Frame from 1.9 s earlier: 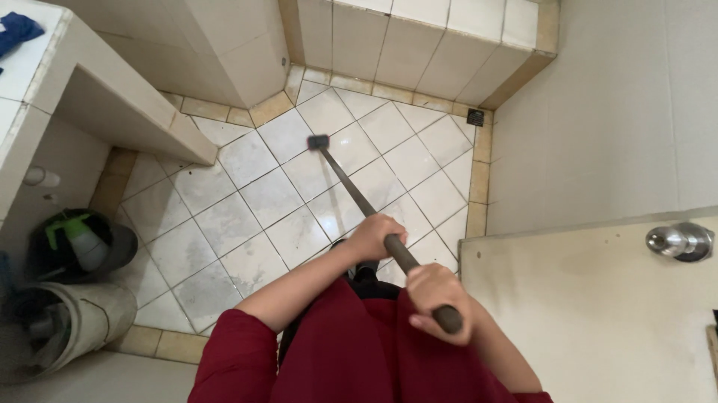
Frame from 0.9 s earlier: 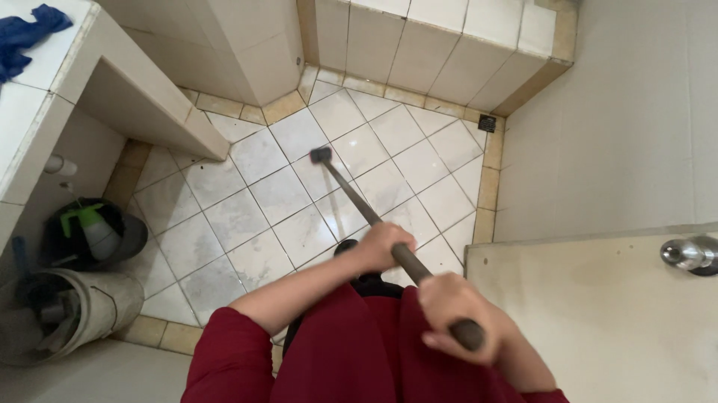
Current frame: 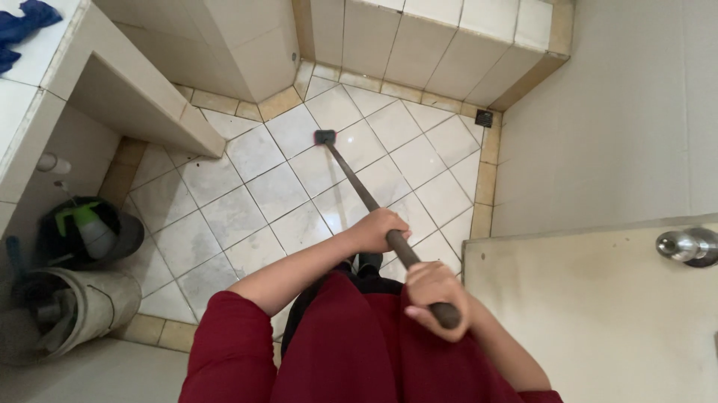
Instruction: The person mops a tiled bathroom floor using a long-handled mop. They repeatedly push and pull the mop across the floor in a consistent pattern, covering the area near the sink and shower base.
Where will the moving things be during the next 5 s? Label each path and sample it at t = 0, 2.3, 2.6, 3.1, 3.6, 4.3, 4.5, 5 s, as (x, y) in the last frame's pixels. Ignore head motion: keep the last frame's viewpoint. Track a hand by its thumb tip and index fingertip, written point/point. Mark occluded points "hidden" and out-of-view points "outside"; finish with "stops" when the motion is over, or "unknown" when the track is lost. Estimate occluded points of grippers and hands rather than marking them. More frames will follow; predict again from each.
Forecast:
long-handled scrub mop: (366, 197) (401, 237) (392, 225) (384, 202) (372, 172) (403, 245) (403, 228) (387, 179)
left hand: (412, 235)/(393, 241) (450, 291)/(441, 297) (433, 277)/(430, 280) (414, 249)/(418, 255) (394, 211)/(383, 214) (451, 297)/(431, 300) (442, 275)/(429, 279) (403, 222)/(393, 220)
right hand: (407, 310)/(437, 315) (505, 387)/(534, 391) (464, 379)/(500, 370) (425, 326)/(456, 324) (368, 265)/(386, 271) (481, 377)/(496, 381) (448, 371)/(482, 366) (372, 267)/(390, 270)

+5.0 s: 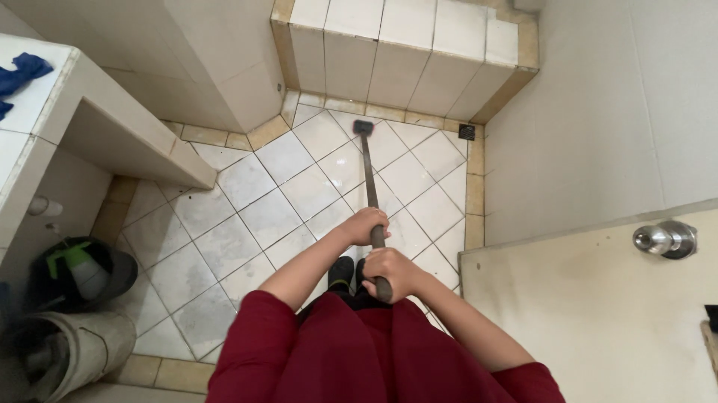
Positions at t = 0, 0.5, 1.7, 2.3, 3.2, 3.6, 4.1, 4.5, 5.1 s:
long-handled scrub mop: (371, 195) (382, 212) (389, 193) (402, 250) (388, 196) (399, 224) (399, 242) (390, 204) (403, 208)
left hand: (392, 236)/(382, 235) (409, 259)/(400, 260) (405, 236)/(392, 236) (453, 304)/(432, 308) (405, 235)/(393, 239) (425, 273)/(423, 276) (430, 290)/(422, 293) (406, 246)/(397, 247) (423, 250)/(418, 252)
right hand: (361, 281)/(379, 283) (383, 321)/(414, 316) (361, 280)/(379, 284) (454, 389)/(480, 383) (365, 281)/(384, 286) (417, 328)/(446, 335) (420, 357)/(454, 360) (364, 291)/(385, 296) (397, 297)/(418, 305)

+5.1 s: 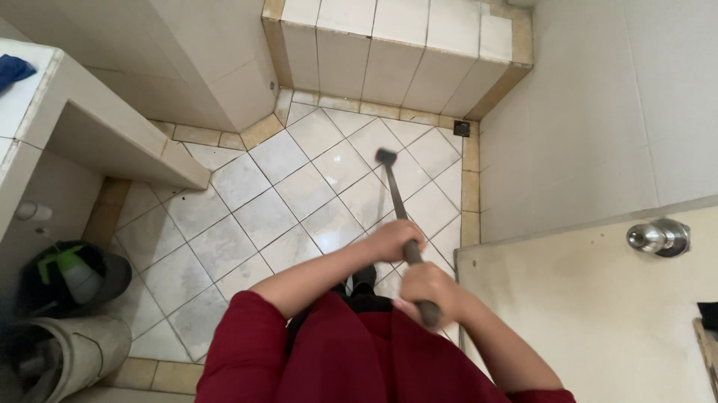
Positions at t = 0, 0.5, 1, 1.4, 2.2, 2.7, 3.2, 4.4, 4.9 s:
long-handled scrub mop: (399, 209) (405, 254) (376, 194) (376, 190) (368, 231) (353, 191) (366, 255) (324, 215) (327, 251)
left hand: (420, 250)/(415, 253) (444, 309)/(451, 313) (397, 236)/(387, 235) (404, 232)/(395, 232) (410, 277)/(402, 283) (380, 226)/(371, 230) (415, 307)/(417, 308) (371, 252)/(370, 254) (388, 290)/(393, 289)
right hand: (394, 302)/(416, 308) outside/(493, 398) (365, 283)/(385, 289) (379, 276)/(400, 283) (404, 356)/(433, 350) (351, 285)/(373, 285) (463, 397)/(486, 379) (367, 314)/(395, 313) (411, 375)/(442, 360)

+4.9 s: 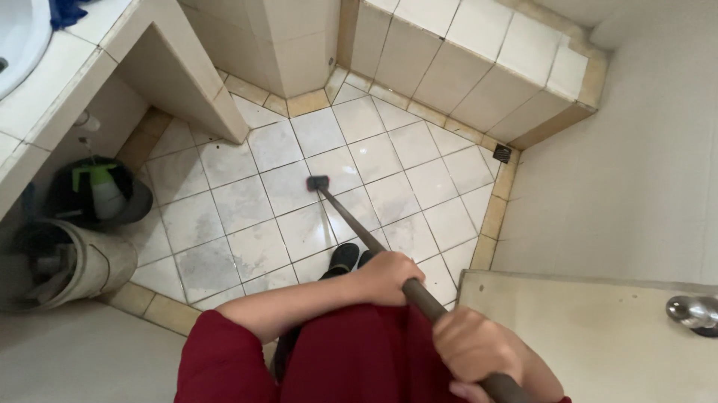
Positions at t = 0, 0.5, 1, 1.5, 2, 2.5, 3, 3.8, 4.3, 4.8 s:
long-handled scrub mop: (368, 238) (331, 186) (360, 222) (375, 234) (366, 188) (398, 238) (404, 250) (398, 191) (419, 243) (417, 250)
left hand: (409, 292)/(413, 293) (359, 225)/(359, 230) (395, 270)/(403, 272) (414, 288)/(417, 292) (384, 228)/(376, 229) (437, 296)/(441, 300) (435, 312)/(443, 316) (415, 234)/(404, 234) (469, 305)/(451, 305) (447, 312)/(448, 317)
right hand: (446, 382)/(474, 377) (355, 280)/(374, 284) (407, 347)/(436, 348) (427, 375)/(459, 374) (354, 282)/(376, 287) (476, 373)/(491, 380) (474, 402)/outside (382, 281)/(401, 290) (482, 384)/(513, 393) (464, 398)/outside

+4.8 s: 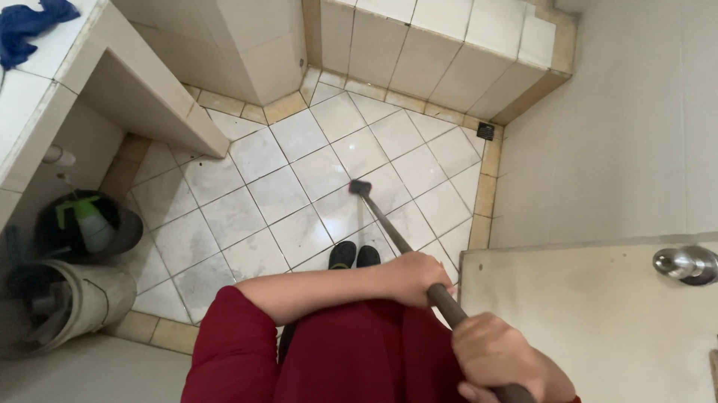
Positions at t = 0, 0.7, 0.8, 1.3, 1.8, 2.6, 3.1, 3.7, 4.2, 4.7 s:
long-handled scrub mop: (399, 241) (391, 188) (394, 189) (414, 255) (420, 229) (436, 229) (442, 255) (437, 219) (445, 233) (453, 259)
left hand: (441, 297)/(442, 302) (407, 231)/(399, 231) (414, 233)/(406, 234) (450, 319)/(445, 318) (440, 283)/(439, 288) (461, 281)/(457, 285) (486, 315)/(463, 312) (456, 265)/(451, 267) (463, 283)/(467, 287) (492, 315)/(471, 317)
right hand: (453, 382)/(491, 382) (373, 277)/(392, 285) (382, 283)/(402, 291) (498, 371)/(519, 387) (439, 347)/(469, 354) (463, 349)/(493, 351) outside (438, 315)/(460, 326) (468, 344)/(496, 355) (497, 401)/outside

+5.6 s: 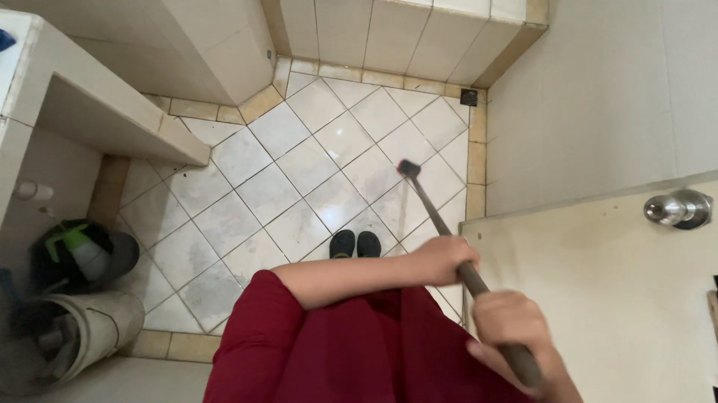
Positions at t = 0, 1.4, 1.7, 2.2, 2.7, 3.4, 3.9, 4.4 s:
long-handled scrub mop: (439, 224) (443, 219) (445, 250) (449, 227) (448, 203) (458, 242) (456, 205) (468, 238)
left hand: (467, 272)/(470, 276) (465, 268)/(467, 273) (474, 307)/(467, 312) (464, 277)/(451, 278) (448, 246)/(435, 243) (454, 301)/(442, 300) (448, 244)/(434, 245) (461, 290)/(460, 295)
right hand: (465, 342)/(497, 348) (449, 326)/(478, 334) (475, 393)/(515, 387) (438, 335)/(463, 345) (403, 283)/(422, 295) outside/(471, 394) (398, 288)/(419, 301) (457, 378)/(476, 378)

